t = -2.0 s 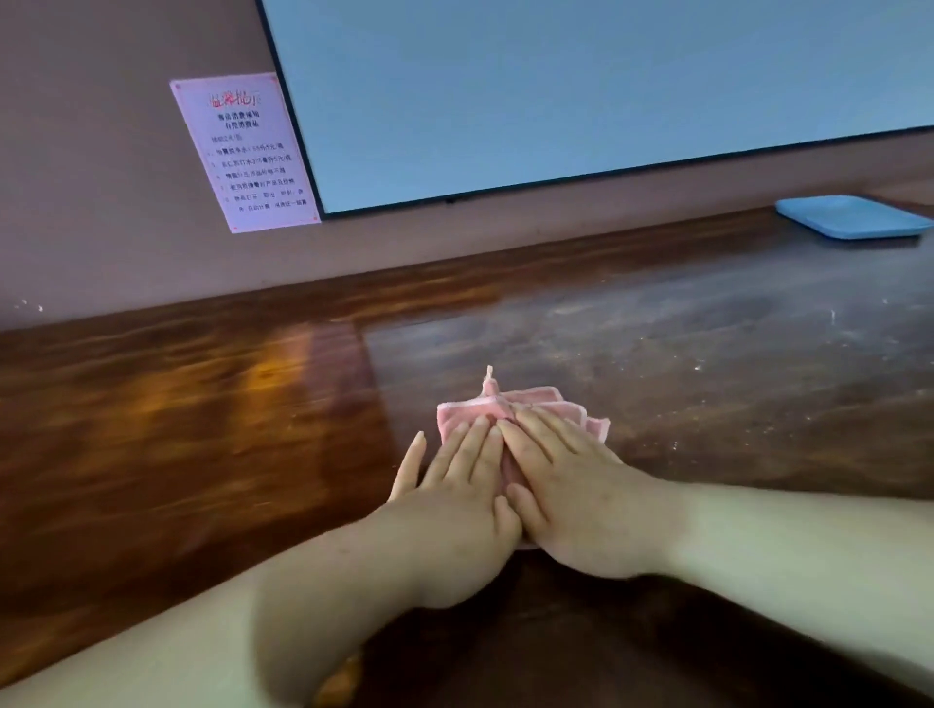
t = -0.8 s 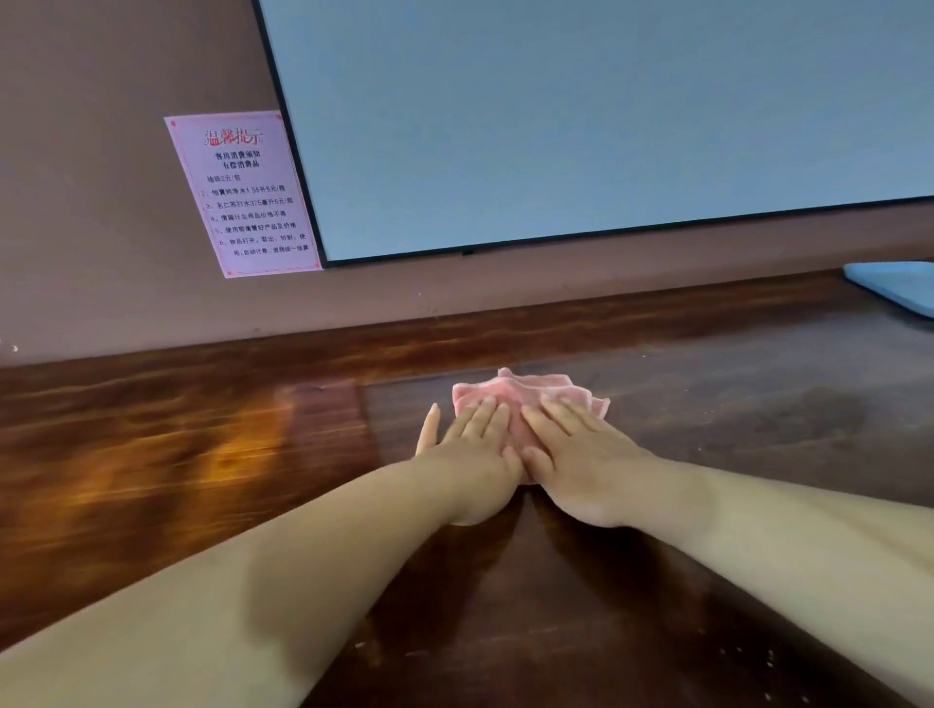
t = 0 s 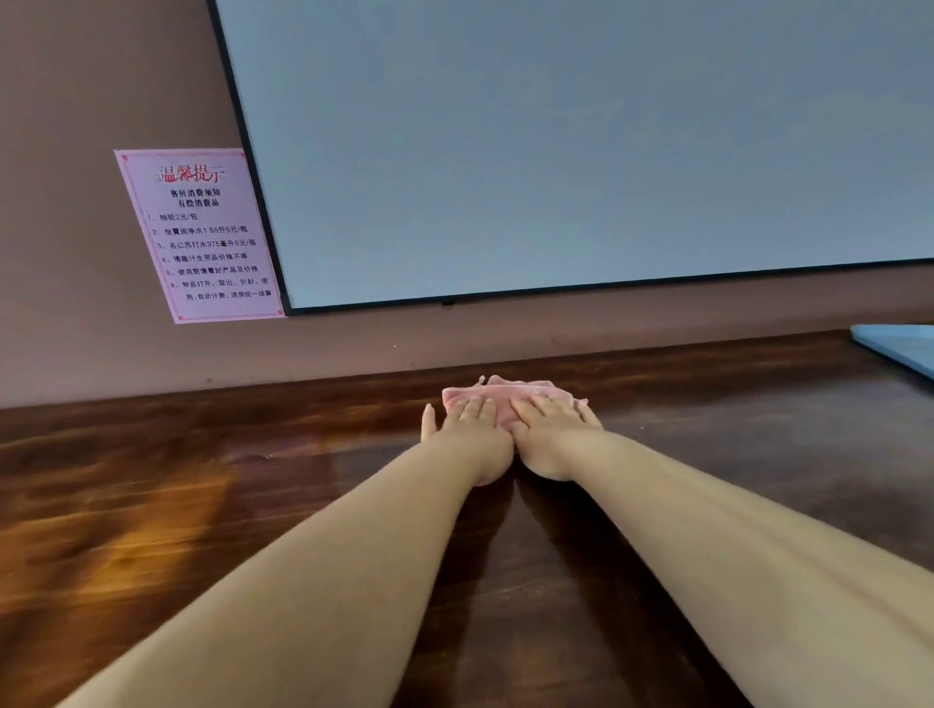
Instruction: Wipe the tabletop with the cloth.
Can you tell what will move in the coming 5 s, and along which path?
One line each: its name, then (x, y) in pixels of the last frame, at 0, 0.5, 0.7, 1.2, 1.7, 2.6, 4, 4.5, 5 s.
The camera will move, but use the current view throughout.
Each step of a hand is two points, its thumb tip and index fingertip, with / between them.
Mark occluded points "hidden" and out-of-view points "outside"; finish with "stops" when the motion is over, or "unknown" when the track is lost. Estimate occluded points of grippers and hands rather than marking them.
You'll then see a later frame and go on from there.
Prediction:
pink cloth: (512, 406) (515, 397) (523, 421) (532, 417) (535, 427) (615, 379) (593, 379) (557, 393) (576, 401)
left hand: (504, 421)/(490, 396) (513, 412)/(497, 387) (502, 430)/(499, 399) (518, 426)/(511, 398) (470, 418)/(461, 372) (503, 455)/(438, 411) stops
right hand: (515, 417)/(516, 392) (521, 411)/(522, 387) (536, 429)/(532, 401) (546, 424)/(541, 398) (519, 429)/(500, 399) (581, 385)/(584, 376) (553, 388)/(563, 372) (524, 390)/(528, 377) (542, 389)/(548, 383)

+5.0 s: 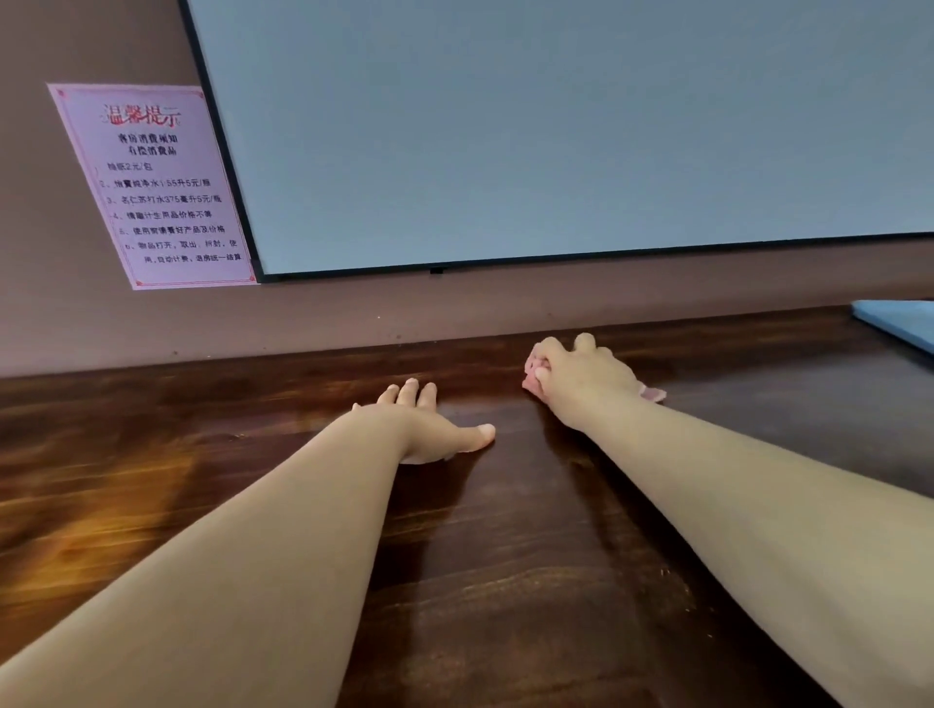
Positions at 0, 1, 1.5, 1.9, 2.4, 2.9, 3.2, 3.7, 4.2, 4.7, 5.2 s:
pink cloth: (572, 377) (563, 405) (611, 382) (618, 389) (625, 409) (587, 402) (555, 411) (493, 444) (498, 473) (562, 438) (580, 495)
left hand: (492, 430)/(426, 392) (495, 428)/(428, 385) (494, 428)/(429, 387) (496, 428)/(429, 386) (496, 426)/(429, 386) (494, 430)/(429, 386) (492, 430)/(429, 386) (458, 398)/(426, 383) (454, 398)/(429, 382) (464, 414)/(439, 383) (511, 491)/(476, 440)
right hand: (537, 364)/(543, 357) (546, 381)/(534, 376) (598, 364)/(616, 363) (604, 368)/(618, 370) (615, 382)/(615, 384) (574, 380)/(585, 379) (552, 407)/(555, 397) (482, 417)/(490, 418) (484, 447)/(494, 438) (559, 437)/(569, 419) (566, 474)/(579, 468)

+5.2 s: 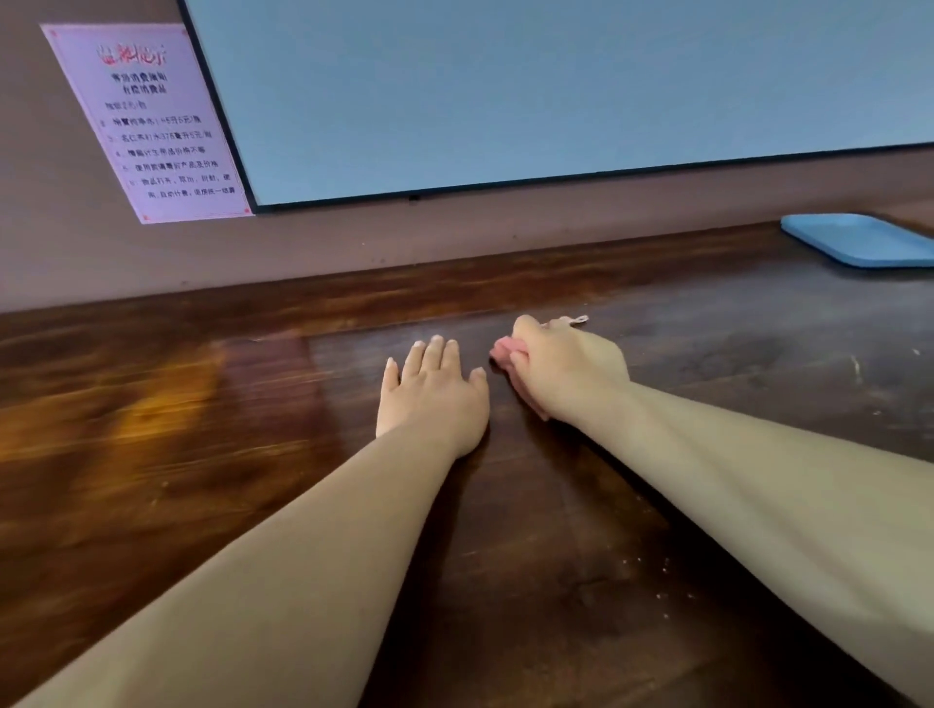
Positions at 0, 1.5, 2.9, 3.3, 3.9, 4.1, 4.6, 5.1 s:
pink cloth: (528, 366) (588, 357) (561, 364) (544, 369) (532, 386) (552, 368) (540, 378) (548, 404)
right hand: (517, 350)/(528, 347) (583, 342)/(591, 336) (558, 348)/(569, 346) (537, 353)/(547, 355) (520, 368)/(532, 369) (541, 347)/(554, 353) (531, 375)/(540, 361) (536, 394)/(544, 385)

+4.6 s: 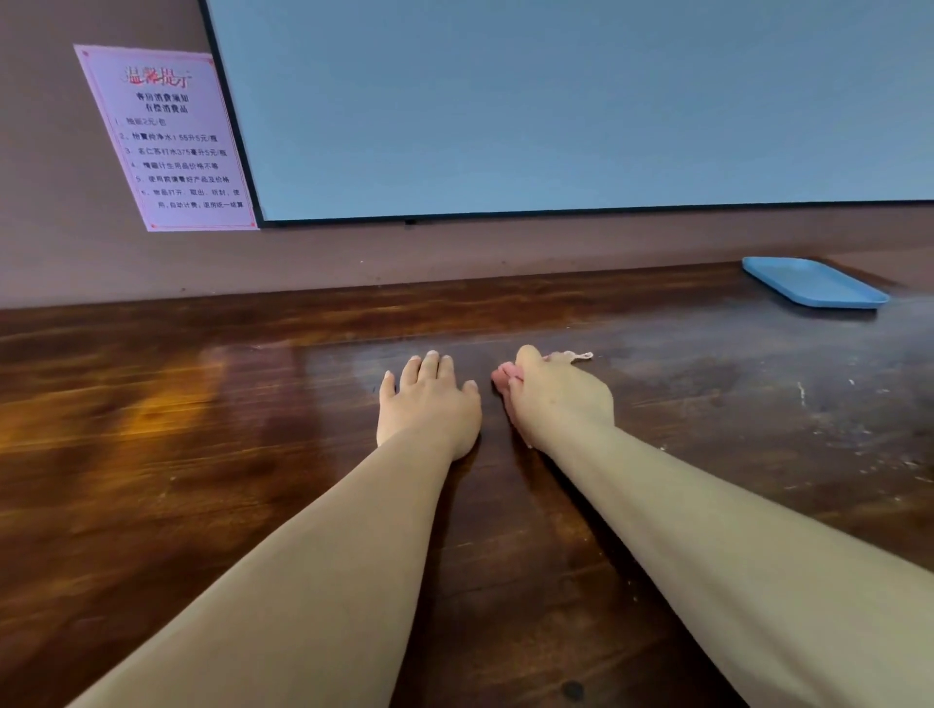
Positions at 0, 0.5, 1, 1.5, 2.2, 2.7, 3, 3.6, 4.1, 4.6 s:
pink cloth: (525, 393) (533, 416) (540, 418) (574, 398) (526, 368) (528, 375) (525, 382) (559, 400) (564, 399) (557, 395)
left hand: (465, 376)/(442, 346) (466, 376)/(444, 348) (467, 377)/(442, 348) (474, 376)/(447, 347) (461, 382)/(454, 351) (460, 383)/(452, 352) (466, 381)/(454, 353) (492, 391)/(446, 370) (489, 397)/(450, 373) (492, 407)/(453, 380)
right hand: (518, 389)/(526, 377) (523, 407)/(530, 399) (531, 395)/(542, 399) (568, 377)/(579, 383) (520, 363)/(528, 349) (524, 354)/(532, 359) (517, 361)/(525, 363) (549, 381)/(556, 385) stops

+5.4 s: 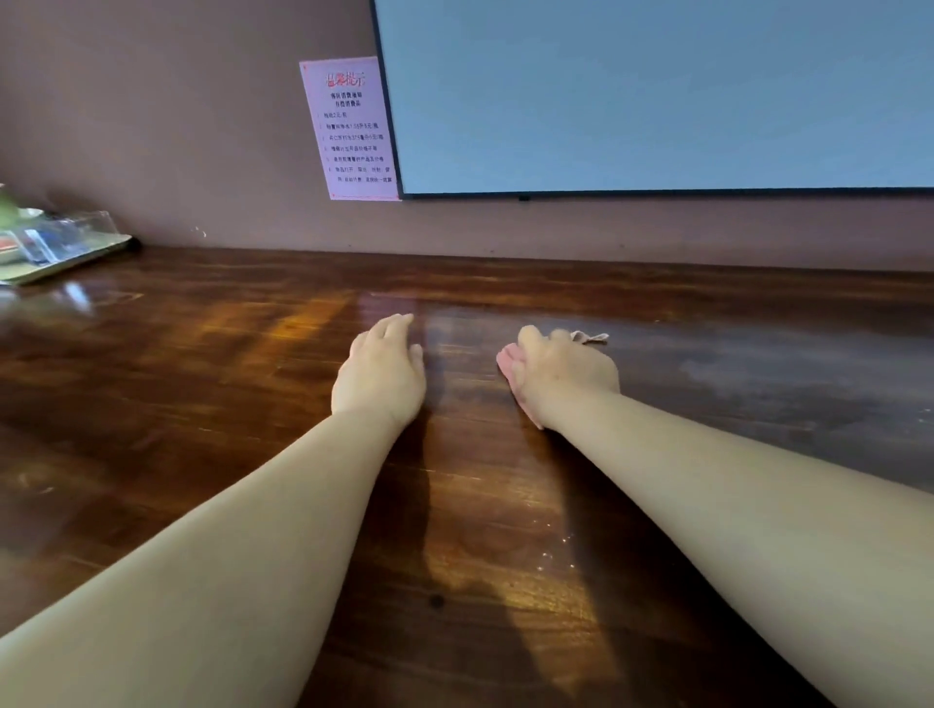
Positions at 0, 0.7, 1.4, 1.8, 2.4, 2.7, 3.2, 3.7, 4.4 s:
pink cloth: (530, 374) (475, 346) (483, 331) (485, 370) (581, 387) (612, 396) (658, 370) (643, 406) (627, 431)
left hand: (411, 343)/(405, 311) (405, 353)/(404, 335) (407, 353)/(402, 333) (420, 353)/(424, 331) (513, 354)/(512, 346) (535, 376)/(522, 346) (540, 379)/(518, 346) stops
right hand: (522, 366)/(527, 363) (472, 349)/(473, 330) (487, 332)/(486, 316) (484, 376)/(484, 359) (571, 370)/(577, 372) (606, 372)/(609, 371) (662, 359)/(665, 354) (640, 380)/(640, 381) (608, 410)/(622, 408)

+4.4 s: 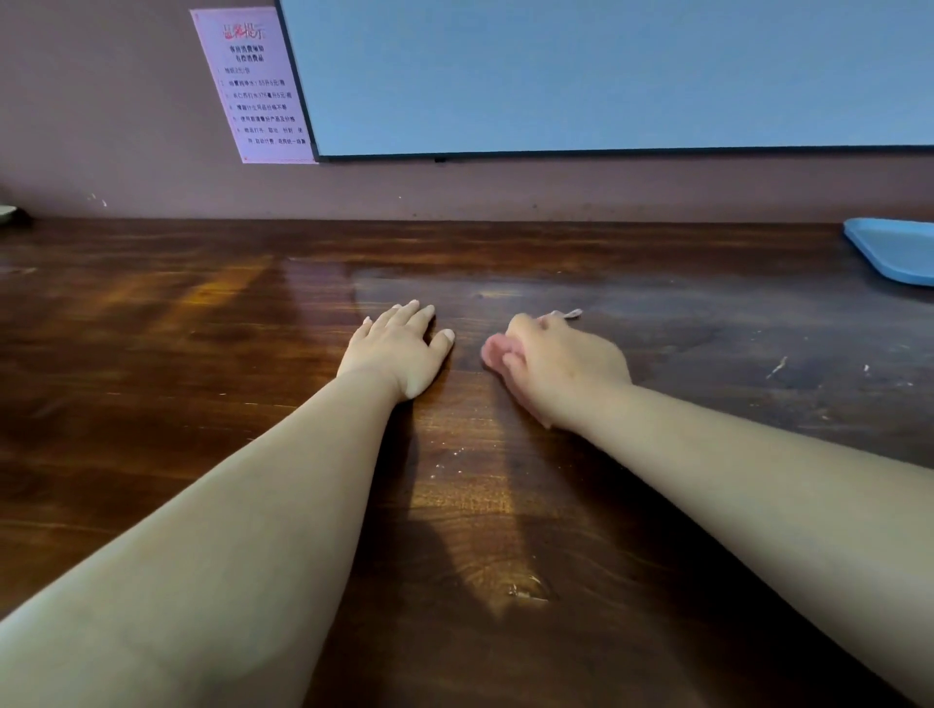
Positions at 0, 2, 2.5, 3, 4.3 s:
pink cloth: (520, 365) (406, 425) hidden hidden (580, 399)
left hand: (449, 327)/(427, 301) (364, 334)/(374, 333) (374, 333)/(373, 341) (465, 344)/(417, 318) (466, 344)/(419, 320)
right hand: (500, 347)/(516, 347) (382, 417)/(382, 385) unknown

